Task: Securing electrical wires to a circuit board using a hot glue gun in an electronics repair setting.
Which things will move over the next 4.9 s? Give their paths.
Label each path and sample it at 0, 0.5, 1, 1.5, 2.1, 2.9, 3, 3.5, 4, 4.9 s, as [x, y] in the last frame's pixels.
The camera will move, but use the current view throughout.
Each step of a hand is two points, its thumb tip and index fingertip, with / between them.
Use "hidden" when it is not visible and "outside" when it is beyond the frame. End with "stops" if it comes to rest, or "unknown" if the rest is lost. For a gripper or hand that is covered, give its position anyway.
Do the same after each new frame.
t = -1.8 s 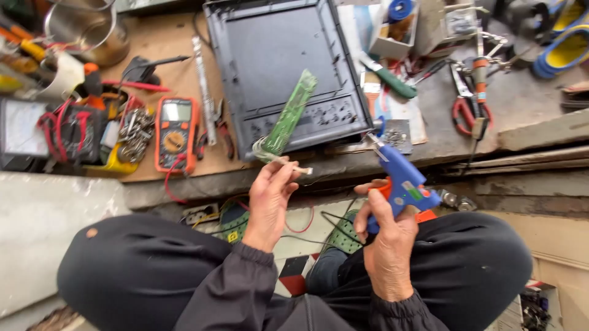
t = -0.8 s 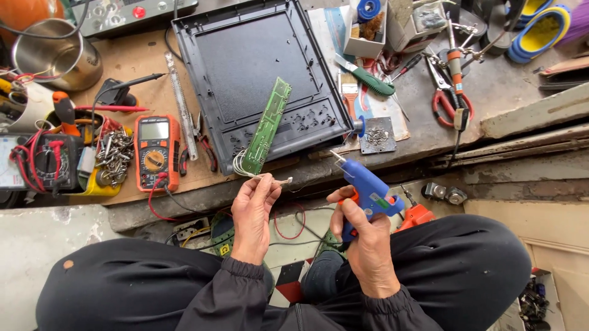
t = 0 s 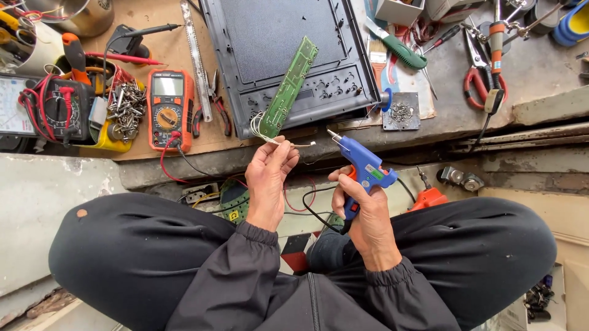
blue hot glue gun: [364, 165] [359, 168] [357, 169] [355, 170] stops
right hand: [343, 176]/[343, 171] [338, 173]/[333, 178] [341, 175]/[334, 180] [337, 177]/[332, 180] [335, 174]/[324, 187] [333, 175]/[326, 190] [334, 176]/[327, 190] [333, 172]/[321, 187] [334, 173]/[322, 184] [335, 174]/[329, 190]

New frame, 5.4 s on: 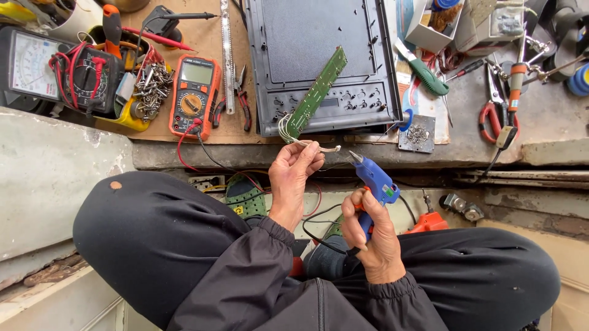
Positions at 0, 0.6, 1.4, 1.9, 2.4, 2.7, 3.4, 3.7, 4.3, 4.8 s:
blue hot glue gun: [376, 185] [382, 182] [373, 182] stops
right hand: [369, 193]/[358, 200] [378, 195]/[368, 201] [355, 179]/[343, 192] [345, 175]/[334, 193] [344, 177]/[335, 194] [346, 179]/[340, 194] [352, 182]/[344, 193] [350, 179]/[344, 191] stops

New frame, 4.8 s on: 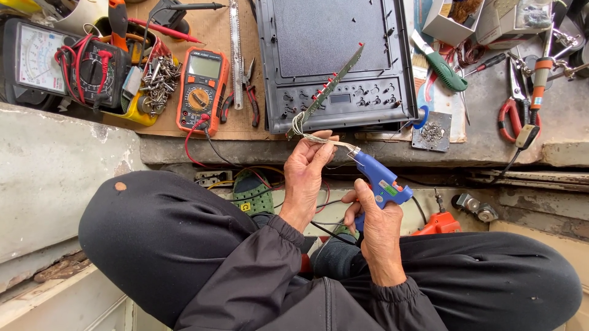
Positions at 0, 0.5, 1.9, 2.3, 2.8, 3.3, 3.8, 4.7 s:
blue hot glue gun: [380, 180] [380, 180] [396, 184] [397, 186] [550, 183] [395, 170] [389, 173] [402, 173]
right hand: [361, 176]/[354, 192] [360, 176]/[353, 192] [397, 198]/[379, 204] [394, 204]/[381, 207] [548, 200]/[536, 192] [373, 180]/[373, 172] [373, 176]/[364, 183] [379, 173]/[373, 182]

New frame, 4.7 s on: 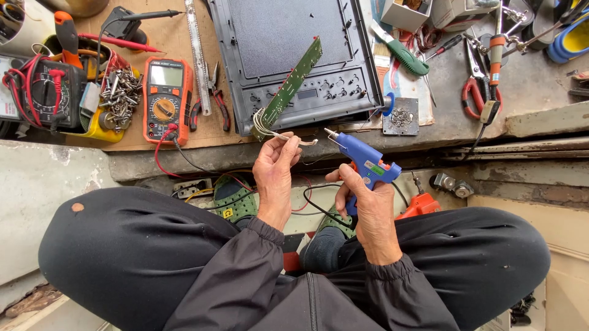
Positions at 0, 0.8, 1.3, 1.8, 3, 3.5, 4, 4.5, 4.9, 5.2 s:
blue hot glue gun: [367, 162] [369, 166] [369, 163] [367, 166] [353, 174] [350, 173] stops
right hand: [345, 164]/[341, 173] [347, 164]/[339, 184] [346, 165]/[344, 180] [348, 166]/[346, 179] [337, 174]/[331, 189] [330, 171]/[324, 188] stops

